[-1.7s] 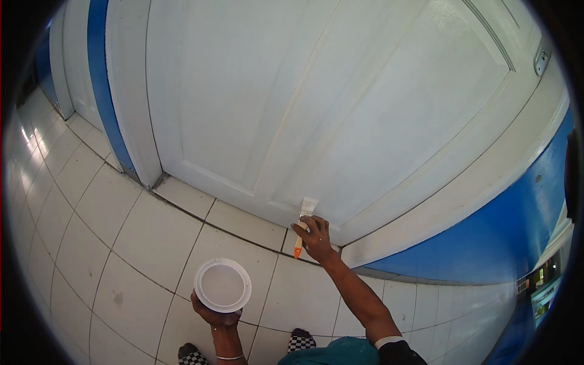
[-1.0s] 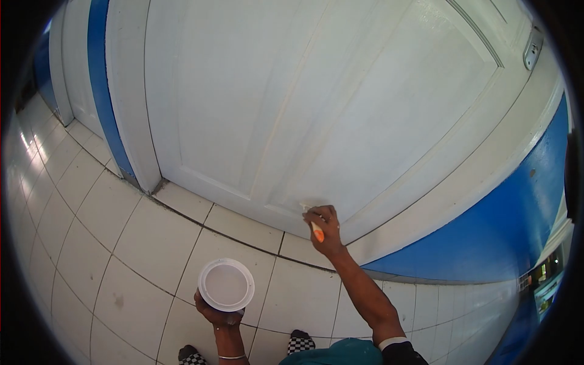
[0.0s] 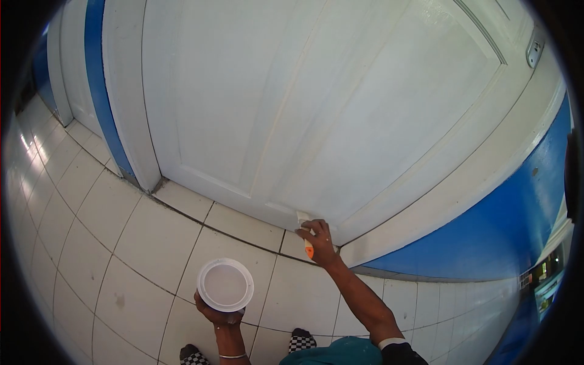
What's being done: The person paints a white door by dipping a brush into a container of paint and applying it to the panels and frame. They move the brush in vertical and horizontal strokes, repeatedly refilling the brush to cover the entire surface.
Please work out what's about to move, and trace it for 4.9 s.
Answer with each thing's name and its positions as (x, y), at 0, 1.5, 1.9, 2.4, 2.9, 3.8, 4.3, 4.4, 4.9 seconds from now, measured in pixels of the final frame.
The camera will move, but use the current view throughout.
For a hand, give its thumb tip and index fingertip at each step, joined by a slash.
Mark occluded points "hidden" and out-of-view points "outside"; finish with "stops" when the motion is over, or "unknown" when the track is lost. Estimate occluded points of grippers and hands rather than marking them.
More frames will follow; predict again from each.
paintbrush with orange-tipped handle: (306, 235) (442, 98) (339, 198) (414, 118) (318, 199) (287, 221) (320, 217) (333, 221) (269, 276)
round container of white paint: (225, 286) (232, 274) (229, 279) (235, 277) (226, 281) (223, 282) (231, 283) (235, 282) (258, 286)
left hand: (195, 286)/(212, 272) (203, 279)/(224, 261) (199, 284)/(218, 265) (203, 282)/(224, 263) (192, 286)/(214, 265) (190, 286)/(209, 269) (198, 286)/(220, 268) (202, 284)/(226, 266) (224, 283)/(249, 265)
right hand: (304, 240)/(299, 233) (430, 104)/(434, 82) (335, 205)/(329, 198) (403, 122)/(404, 101) (318, 202)/(312, 194) (290, 228)/(281, 223) (307, 223)/(311, 212) (323, 224)/(325, 214) (263, 287)/(264, 277)

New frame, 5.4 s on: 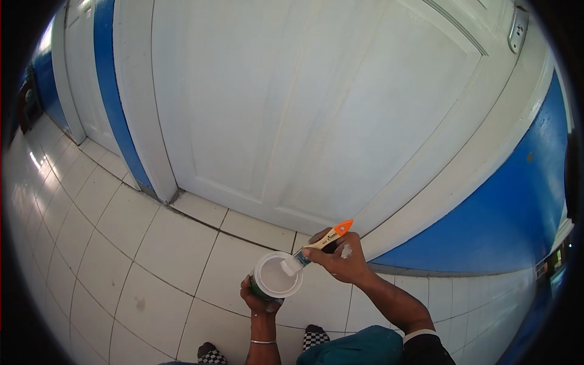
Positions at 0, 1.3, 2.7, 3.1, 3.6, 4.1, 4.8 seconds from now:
paintbrush with orange-tipped handle: (317, 246) (437, 100) (493, 54) (503, 80) (449, 113) (471, 100) (423, 141)
round container of white paint: (277, 276) (270, 268) stops
left hand: (243, 276)/(267, 261) (245, 273)/(260, 255) (246, 271)/(257, 253) (244, 270)/(260, 254) stops
right hand: (304, 252)/(310, 247) (424, 104)/(428, 89) (487, 41)/(485, 41) (499, 68)/(498, 69) (443, 116)/(445, 100) (461, 100)/(467, 83) (418, 146)/(415, 131)

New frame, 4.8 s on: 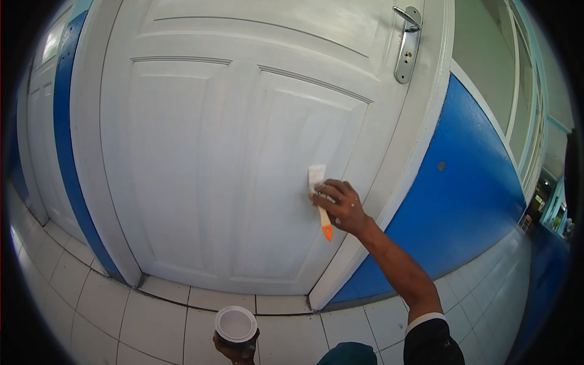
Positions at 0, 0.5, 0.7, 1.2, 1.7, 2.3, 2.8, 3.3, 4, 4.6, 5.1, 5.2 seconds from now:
paintbrush with orange-tipped handle: (321, 201) (333, 156) (316, 207) (315, 180) (328, 141) (303, 156) (328, 96) (291, 177) (287, 205) (305, 213) (367, 130) (360, 147)
right hand: (320, 205)/(310, 196) (329, 158)/(323, 143) (312, 210)/(303, 201) (312, 183)/(305, 172) (321, 141)/(317, 125) (300, 160)/(292, 146) (314, 102)/(315, 93) (287, 184)/(281, 173) (286, 208)/(276, 199) (305, 215)/(296, 208) (353, 131)/(357, 120) (348, 141)/(351, 129)

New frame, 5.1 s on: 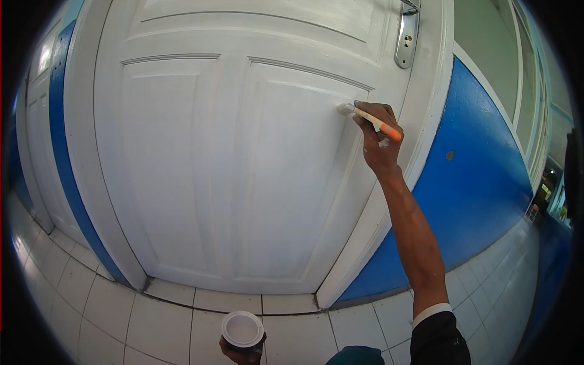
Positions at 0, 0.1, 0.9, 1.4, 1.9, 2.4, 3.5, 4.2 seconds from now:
paintbrush with orange-tipped handle: (368, 119) (361, 137) (365, 117) (344, 139) (362, 107) (311, 177) (309, 130) (310, 179)
right hand: (353, 120)/(357, 108) (348, 131)/(351, 117) (355, 119)/(354, 113) (338, 140)/(333, 126) (348, 113)/(349, 101) (307, 183)/(298, 173) (305, 129)/(292, 113) (303, 184)/(297, 177)

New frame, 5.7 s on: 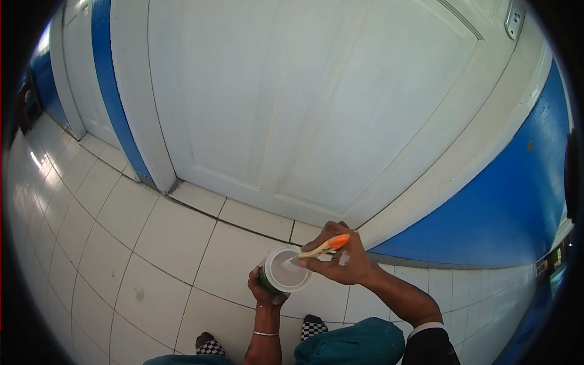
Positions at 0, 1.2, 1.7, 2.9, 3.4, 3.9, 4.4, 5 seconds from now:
paintbrush with orange-tipped handle: (315, 252) (362, 208) (450, 116) (399, 173) (359, 198) (383, 157) (439, 98) (403, 147)
round container of white paint: (285, 270) (276, 270) (277, 268) (272, 275) (273, 274) (272, 273) (269, 271) (267, 273)
left hand: (254, 267)/(277, 253) (249, 269)/(269, 256) (246, 266)/(267, 254) (238, 273)/(258, 259) (242, 273)/(265, 260) (242, 271)/(266, 257) (239, 270)/(262, 258) (236, 272)/(258, 259)
right hand: (304, 262)/(306, 250) (362, 211)/(353, 200) (440, 110)/(445, 96) (391, 166)/(392, 158) (355, 200)/(351, 191) (379, 165)/(373, 146) (425, 92)/(424, 82) (395, 145)/(394, 135)

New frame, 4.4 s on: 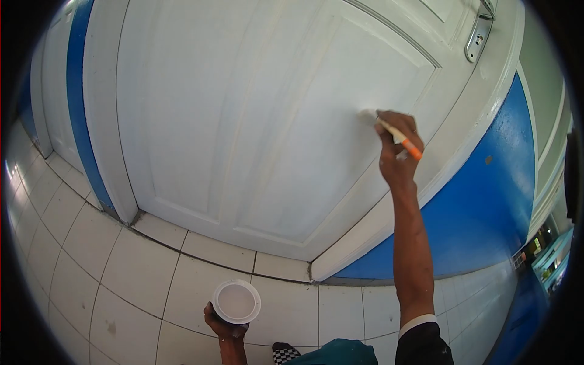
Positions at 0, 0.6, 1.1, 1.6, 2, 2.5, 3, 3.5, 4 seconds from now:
paintbrush with orange-tipped handle: (391, 130) (357, 179) (325, 180) (392, 108) (322, 203) (370, 104) (344, 130) (319, 165) (353, 90)
right hand: (378, 126)/(376, 117) (349, 177)/(347, 168) (324, 187)/(314, 171) (381, 106)/(382, 99) (323, 207)/(311, 197) (363, 106)/(354, 82) (333, 133)/(334, 125) (317, 172)/(306, 159) (348, 94)/(339, 70)

